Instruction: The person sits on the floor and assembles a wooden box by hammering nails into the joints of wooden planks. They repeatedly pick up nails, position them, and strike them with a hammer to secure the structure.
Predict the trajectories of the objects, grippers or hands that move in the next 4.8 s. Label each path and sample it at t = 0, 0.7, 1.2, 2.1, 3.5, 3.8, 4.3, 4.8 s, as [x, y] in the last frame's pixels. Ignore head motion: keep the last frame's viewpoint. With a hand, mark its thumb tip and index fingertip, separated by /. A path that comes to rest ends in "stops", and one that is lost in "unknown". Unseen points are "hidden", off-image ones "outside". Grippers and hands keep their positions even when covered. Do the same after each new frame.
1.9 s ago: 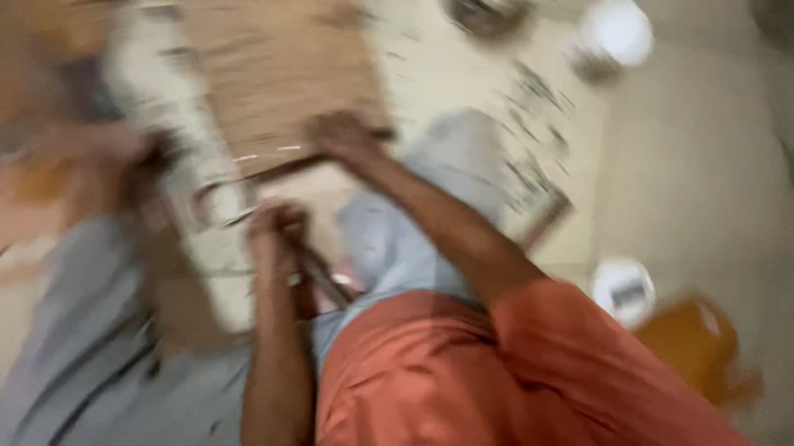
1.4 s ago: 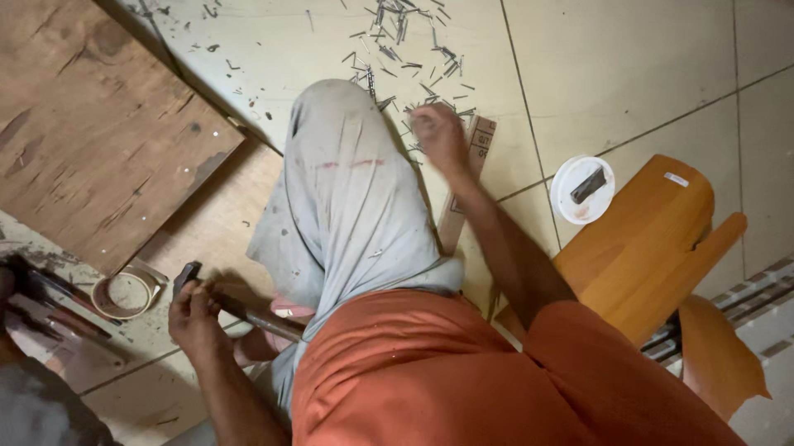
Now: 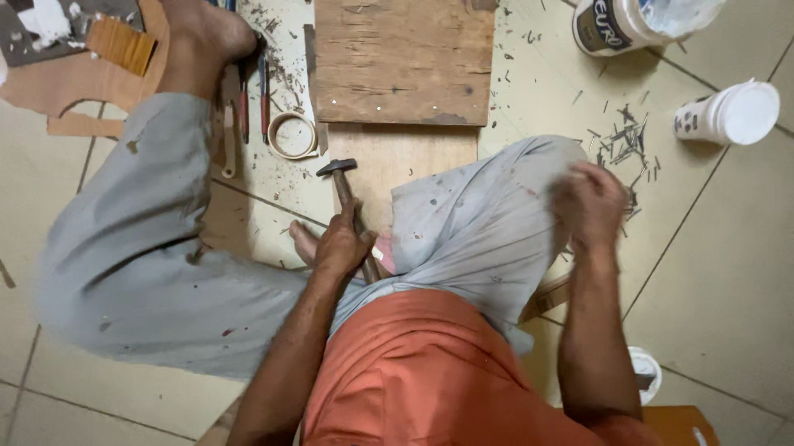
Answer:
hammer with wooden handle: [351, 213] [359, 207] [359, 207] [364, 143] [264, 214] [232, 85] [209, 62] [193, 124]
left hand: [372, 236]/[355, 200] [375, 216]/[352, 184] [374, 218]/[349, 191] [371, 178]/[356, 153] [329, 184]/[329, 184] [316, 187]/[307, 187] [298, 169]/[293, 173] [290, 181]/[277, 172]
right hand: [567, 179]/[572, 167] [401, 95]/[398, 76] [400, 100]/[401, 90] [394, 97]/[390, 59] [418, 77]/[414, 36] [420, 79]/[414, 38] [416, 75]/[411, 40] [414, 72]/[406, 35]

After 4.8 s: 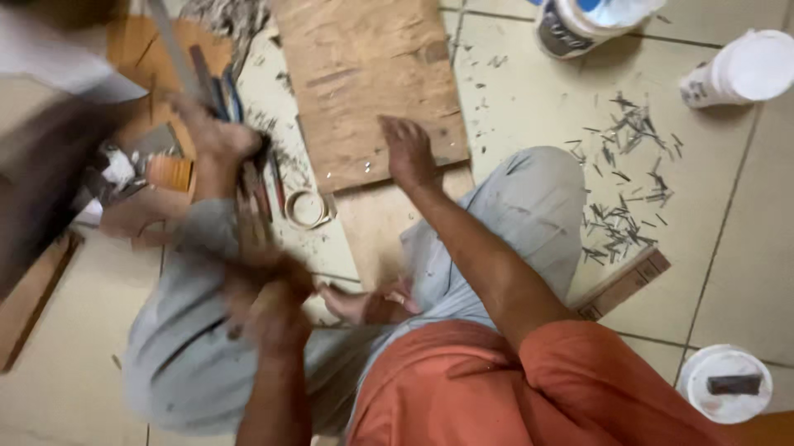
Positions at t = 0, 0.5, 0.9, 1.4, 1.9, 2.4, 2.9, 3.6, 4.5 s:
hammer with wooden handle: [205, 254] [121, 366] [308, 205] [378, 262] [383, 250] [381, 252] [380, 252] [385, 252] [374, 263]
plywood panel with attached side piece: [370, 81] [370, 81] [370, 81] [355, 61] [302, 71] [469, 85] [525, 83] [539, 123] [531, 195]
left hand: [288, 277]/[277, 271] [291, 271]/[301, 265] [325, 242]/[326, 251] [395, 283]/[394, 281] [401, 267]/[399, 265] [403, 276]/[403, 278] [403, 282]/[400, 278] [406, 282]/[396, 272] [400, 293]/[394, 287]
right hand: [395, 141]/[379, 114] [396, 146]/[380, 117] [389, 132]/[382, 116] [396, 154]/[372, 141] [404, 124]/[361, 79] [512, 143]/[541, 54] [547, 156]/[597, 72] [567, 226]/[634, 183] [501, 280]/[519, 262]

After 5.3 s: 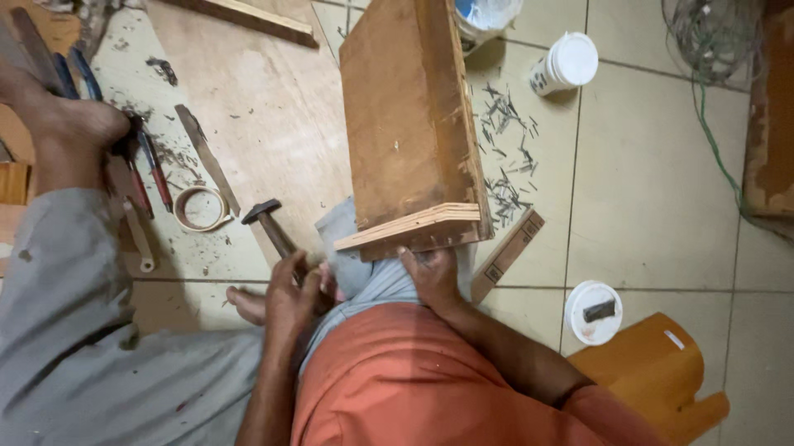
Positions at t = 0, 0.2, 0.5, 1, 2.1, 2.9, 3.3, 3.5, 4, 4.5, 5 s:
plywood panel with attached side piece: [407, 124] [410, 117] [403, 122] [394, 128] [352, 158] [262, 172] [268, 177] [270, 168] [347, 155] [393, 177] [385, 175]
left hand: [316, 271]/[302, 250] [356, 261]/[339, 230] [379, 238]/[374, 219] [365, 244]/[357, 228] [287, 285]/[307, 254] [201, 239]/[222, 227] [193, 253]/[214, 238] [192, 238]/[209, 225] [247, 187]/[263, 182] [240, 164]/[247, 168] [331, 266]/[337, 262]
right hand: [404, 250]/[410, 236] [401, 249]/[405, 233] [391, 252]/[397, 234] [377, 259]/[385, 238] [306, 313]/[313, 228] [372, 118]/[392, 84] [357, 106]/[363, 108] [358, 93]/[360, 91] [457, 135]/[456, 130] [504, 184]/[485, 186] [497, 186]/[484, 180]

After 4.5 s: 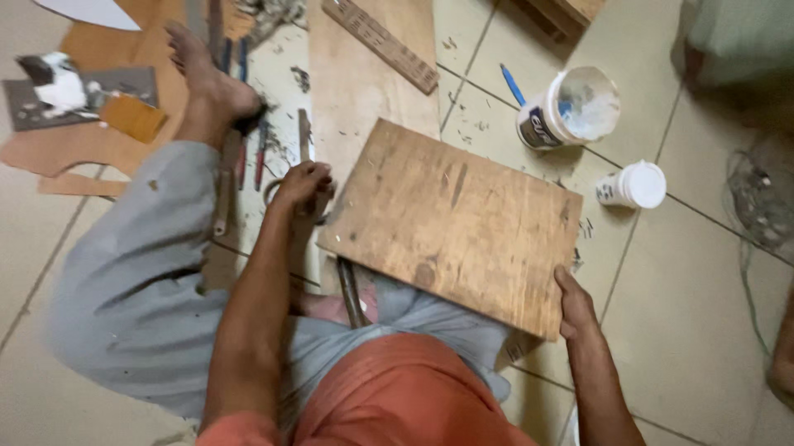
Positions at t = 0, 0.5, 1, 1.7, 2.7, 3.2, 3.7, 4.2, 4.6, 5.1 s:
plywood panel with attached side piece: [453, 225] [446, 221] [439, 202] [378, 175] [382, 189] [388, 181] [382, 199] [380, 195] [378, 177] [386, 94]
narrow plywood strip with printed side: [381, 43] [381, 43] [381, 43] [381, 43] [363, 38] [367, 40] [369, 33] [405, 19] [477, 91] [457, 215]
left hand: [329, 169]/[331, 175] [374, 286]/[378, 284] [359, 195]/[361, 194] [335, 261]/[338, 259] [340, 282]/[342, 278] [338, 286]/[340, 277] [330, 293]/[334, 294] [326, 296]/[329, 293] [321, 269]/[323, 266] [304, 166]/[310, 166]
right hand: [556, 267]/[535, 262] [549, 266]/[535, 257] [510, 274]/[499, 264] [387, 276]/[373, 280] [408, 70]/[418, 53] [407, 77]/[420, 55] [410, 80]/[417, 63] [432, 58]/[445, 46] [499, 153]/[507, 139] [490, 266]/[466, 246]

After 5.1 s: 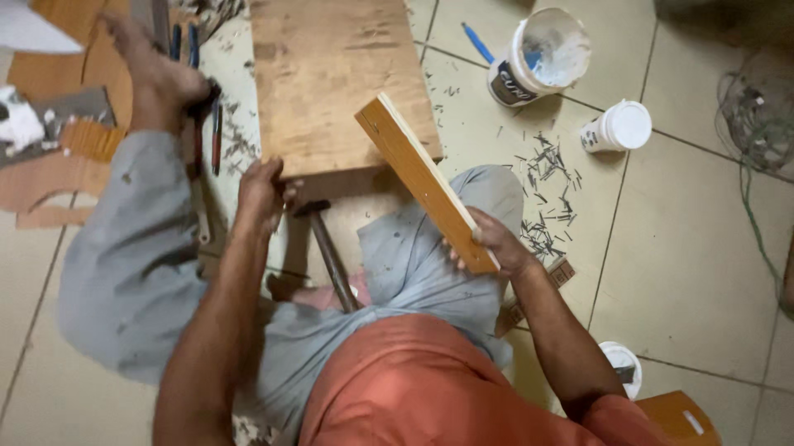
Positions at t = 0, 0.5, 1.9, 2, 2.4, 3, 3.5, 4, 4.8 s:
plywood panel with attached side piece: [345, 72] [333, 92] [338, 107] [338, 106] [338, 101] [340, 96] [342, 93] [342, 100] [339, 100]
narrow plywood strip with printed side: [426, 182] [347, 219] [348, 187] [349, 187] [342, 185] [387, 213] [351, 220] [334, 190] [341, 189]
right hand: [471, 230]/[448, 214] [422, 237]/[402, 214] [414, 168]/[407, 172] [412, 175]/[406, 170] [393, 179]/[408, 160] [384, 250]/[419, 214] [328, 246]/[326, 232] [356, 223]/[347, 194] [370, 182]/[364, 168]

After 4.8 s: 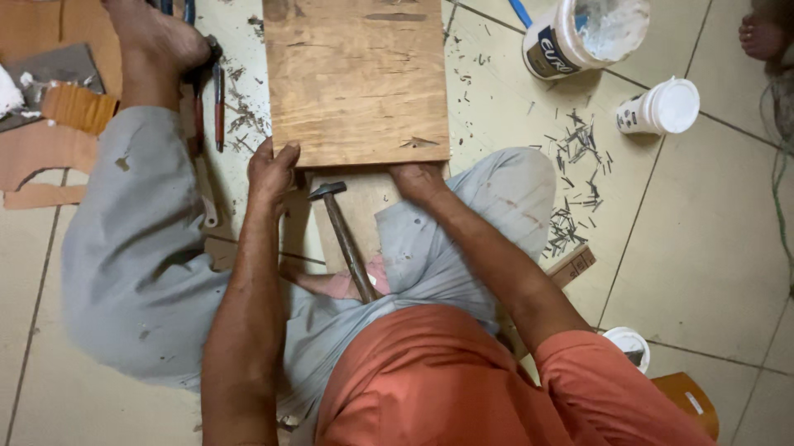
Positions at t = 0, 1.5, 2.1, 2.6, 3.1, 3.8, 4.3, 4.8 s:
plywood panel with attached side piece: [356, 64] [361, 65] [364, 66] [367, 53] stops
left hand: [295, 144]/[293, 135] [304, 155]/[297, 146] [294, 142]/[300, 143] [310, 150]/[303, 143] [314, 147]/[304, 141] [314, 146]/[304, 143] [323, 159]/[304, 158] [324, 153]/[299, 161]
right hand: [388, 160]/[382, 143] [444, 146]/[448, 137] [445, 139]/[448, 125] [446, 133]/[449, 143] [451, 131]/[454, 141] [448, 128]/[448, 127] [453, 125]/[452, 119] [454, 122]/[453, 118]

